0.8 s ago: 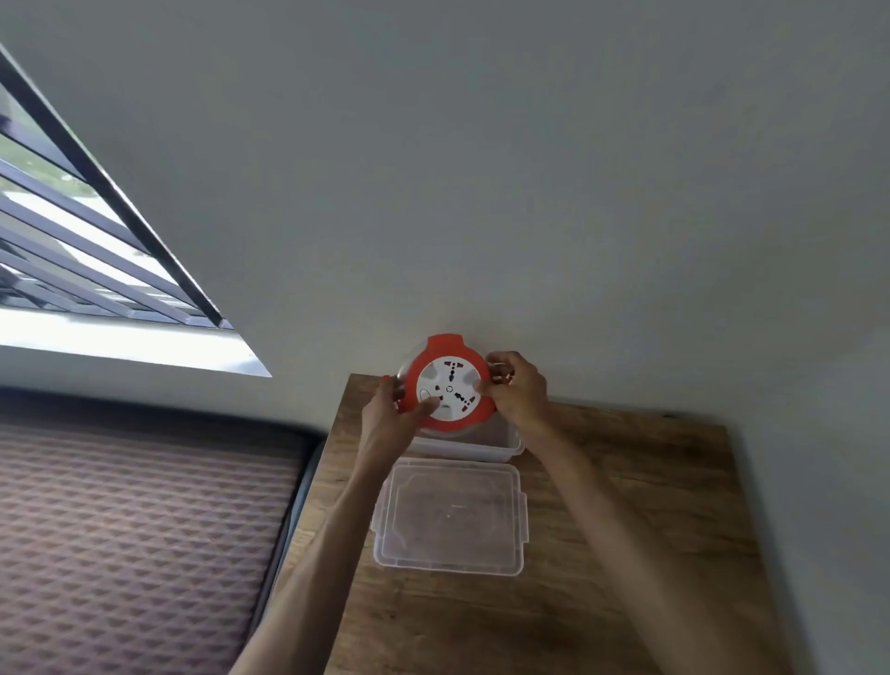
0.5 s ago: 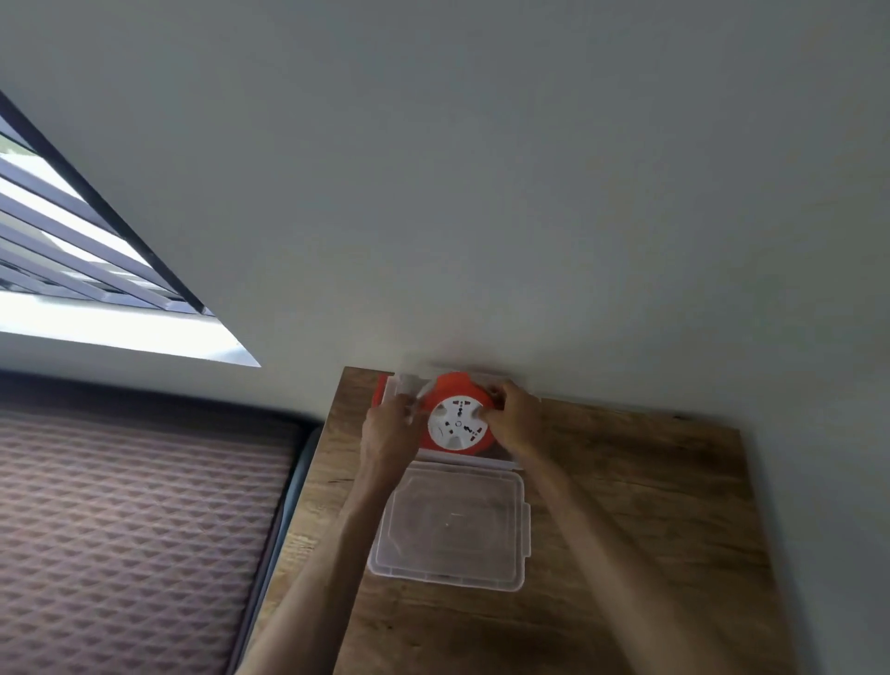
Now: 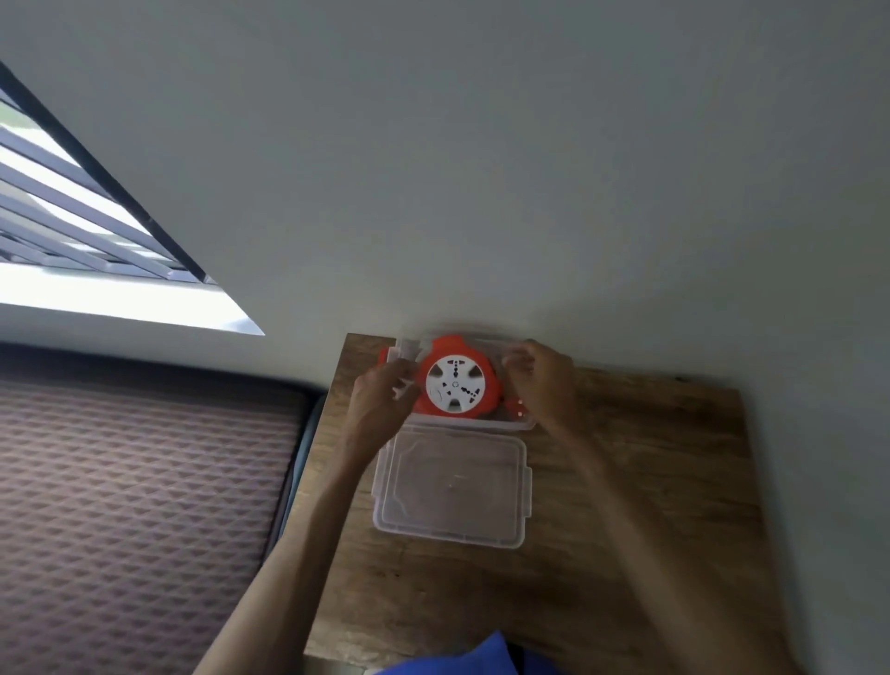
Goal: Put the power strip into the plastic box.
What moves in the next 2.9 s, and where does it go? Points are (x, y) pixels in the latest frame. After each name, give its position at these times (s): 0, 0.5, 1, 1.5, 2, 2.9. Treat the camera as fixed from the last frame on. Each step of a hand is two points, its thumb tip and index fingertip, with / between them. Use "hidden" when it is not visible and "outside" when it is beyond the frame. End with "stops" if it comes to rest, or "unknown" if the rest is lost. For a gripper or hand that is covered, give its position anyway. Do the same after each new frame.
clear plastic box lid: (452, 486) (457, 491) (460, 453) (463, 384) (463, 370) (464, 372)
left hand: (411, 382)/(415, 370) (371, 497)/(382, 471) (382, 427)/(383, 429) (397, 354)/(389, 362) (402, 335)/(399, 351) (395, 332)/(377, 318)
right hand: (510, 359)/(513, 352) (527, 501)/(535, 475) (537, 442)/(534, 445) (534, 373)/(541, 369) (525, 364)/(524, 376) (549, 336)/(562, 333)

